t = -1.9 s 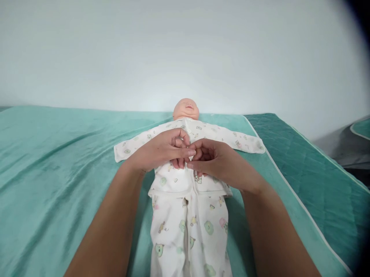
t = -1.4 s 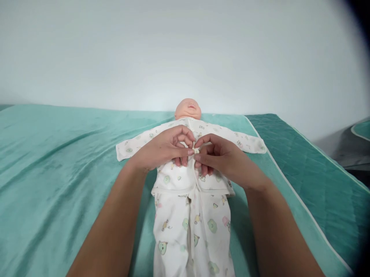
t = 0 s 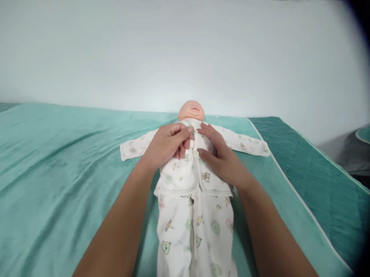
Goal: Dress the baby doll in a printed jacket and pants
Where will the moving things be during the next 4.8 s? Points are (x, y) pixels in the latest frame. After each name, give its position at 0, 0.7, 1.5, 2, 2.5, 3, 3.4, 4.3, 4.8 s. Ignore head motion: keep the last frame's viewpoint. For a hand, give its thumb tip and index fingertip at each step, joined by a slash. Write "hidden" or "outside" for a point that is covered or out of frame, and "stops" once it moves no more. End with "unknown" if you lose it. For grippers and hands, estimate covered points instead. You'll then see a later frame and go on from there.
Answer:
left hand: (196, 129)/(190, 143) (204, 129)/(196, 140) (196, 126)/(199, 117) (193, 129)/(198, 119) (194, 129)/(201, 121) (164, 141)/(170, 133) (128, 157)/(124, 144) (121, 150)/(126, 140) (122, 165)/(115, 153)
right hand: (200, 151)/(197, 131) (194, 163)/(197, 127) (199, 143)/(198, 127) unknown

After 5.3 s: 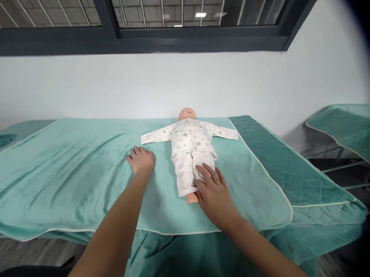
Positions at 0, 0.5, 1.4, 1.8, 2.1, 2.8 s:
right hand: (198, 188)/(195, 188) (200, 196)/(194, 194) (214, 196)/(212, 188) (224, 195)/(220, 193) (223, 200)/(219, 195) (210, 199)/(204, 192)

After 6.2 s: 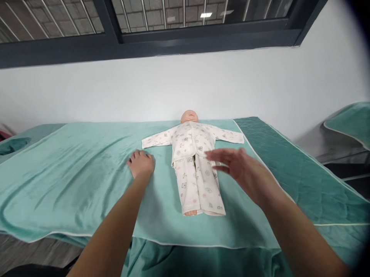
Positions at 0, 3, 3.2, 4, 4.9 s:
crumpled white printed garment: hidden (256, 166) (268, 171) stops
left hand: (146, 156)/(144, 153) (184, 166)/(187, 160) (185, 129)/(189, 125) (187, 121)/(190, 119) (185, 123)/(192, 120)
right hand: (237, 149)/(212, 157) (256, 165)/(265, 151) (223, 148)/(227, 133) (191, 126)/(189, 122) (192, 126)/(188, 124)

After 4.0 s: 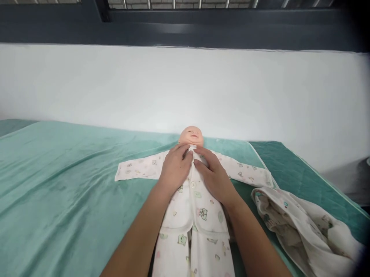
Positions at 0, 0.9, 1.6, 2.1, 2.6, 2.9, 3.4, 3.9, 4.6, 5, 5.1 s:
left hand: (190, 150)/(195, 146) (188, 152)/(198, 148) (188, 153)/(194, 148) (188, 154)/(200, 153) (188, 160)/(194, 156) (191, 164)/(196, 158) (193, 165)/(195, 163) (193, 168)/(196, 167) (196, 191)/(197, 188) (198, 188)/(195, 189) (198, 189)/(194, 190)
right hand: (196, 160)/(194, 150) (198, 161)/(191, 153) (198, 161)/(192, 147) (199, 160)/(194, 148) (205, 161)/(203, 162) (206, 169)/(198, 165) (201, 170)/(194, 164) (204, 168)/(200, 171) (201, 172)/(201, 177) (198, 178)/(197, 183) (198, 180)/(196, 184)

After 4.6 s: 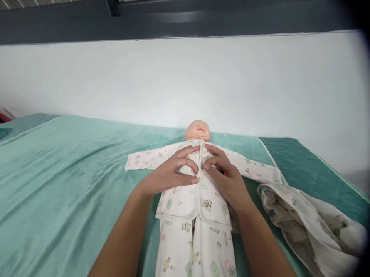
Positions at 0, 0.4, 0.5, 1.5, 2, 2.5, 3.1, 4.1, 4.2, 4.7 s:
white printed baby jacket: (197, 180) (196, 180) (197, 180) (198, 181) (197, 180) (191, 176) (195, 174) (165, 178) (164, 178) (163, 180)
left hand: (199, 181)/(200, 178) (200, 179)/(198, 179) (200, 179)/(197, 180) (200, 179)/(204, 173) (198, 174)/(194, 174) (165, 144)/(160, 147) (174, 150)/(177, 145) (158, 151)/(164, 147) (158, 151)/(163, 147) (158, 150)/(158, 152)
right hand: (205, 163)/(205, 169) (201, 169)/(200, 174) (202, 171)/(200, 175) (202, 171)/(203, 172) (198, 170)/(204, 170) (212, 159)/(215, 165) (219, 154)/(219, 147) (208, 147)/(201, 140) (196, 155)/(189, 145) (163, 157)/(162, 153)

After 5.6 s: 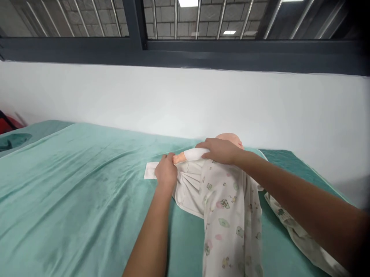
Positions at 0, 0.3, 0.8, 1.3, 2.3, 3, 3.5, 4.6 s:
baby doll: (230, 171) (221, 173) (218, 170) (210, 166) (203, 164) (201, 163) (203, 165) (210, 165)
white printed baby jacket: (190, 186) (189, 189) (187, 193) (243, 190) (239, 184) (238, 184) (251, 187) (251, 187)
white printed baby pants: (231, 223) (231, 223) (231, 223) (231, 223) (231, 223) (231, 223) (231, 223) (217, 209)
left hand: (169, 163)/(175, 156) (183, 163)/(185, 157) (190, 160)/(191, 153) (183, 160)/(186, 151) (227, 159)/(230, 157) (230, 155)/(233, 153) (247, 170)/(244, 165) (209, 159)/(205, 167)
right hand: (204, 155)/(197, 152) (195, 162)/(188, 157) (238, 164)/(236, 157) (248, 165)/(243, 156) (252, 162)/(249, 160) (255, 162)/(251, 161) (277, 165)/(270, 147) (214, 171)/(215, 159)

